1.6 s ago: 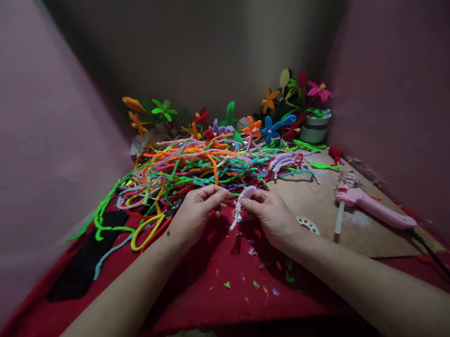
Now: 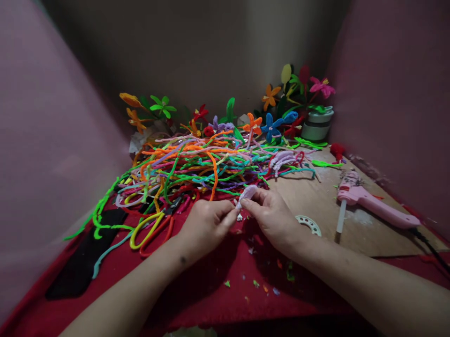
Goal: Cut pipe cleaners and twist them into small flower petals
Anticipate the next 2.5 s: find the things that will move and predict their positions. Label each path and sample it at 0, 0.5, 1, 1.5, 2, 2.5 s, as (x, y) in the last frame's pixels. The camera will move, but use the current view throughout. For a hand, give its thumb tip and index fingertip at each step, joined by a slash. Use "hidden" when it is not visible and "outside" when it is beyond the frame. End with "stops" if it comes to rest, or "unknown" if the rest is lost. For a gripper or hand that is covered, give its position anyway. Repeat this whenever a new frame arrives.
lilac pipe cleaner petal: (242, 200) (240, 200) (244, 196) (243, 199) (244, 194) (238, 209)
left hand: (241, 214)/(237, 230) (237, 204)/(246, 217) (241, 211)/(240, 221) (238, 213)/(236, 219) (243, 208)/(240, 218) (241, 206)/(242, 207)
right hand: (239, 201)/(241, 205) (240, 199)/(242, 206) (240, 199)/(241, 203) (240, 198)/(243, 203) (237, 201)/(239, 204) (235, 217)/(240, 222)

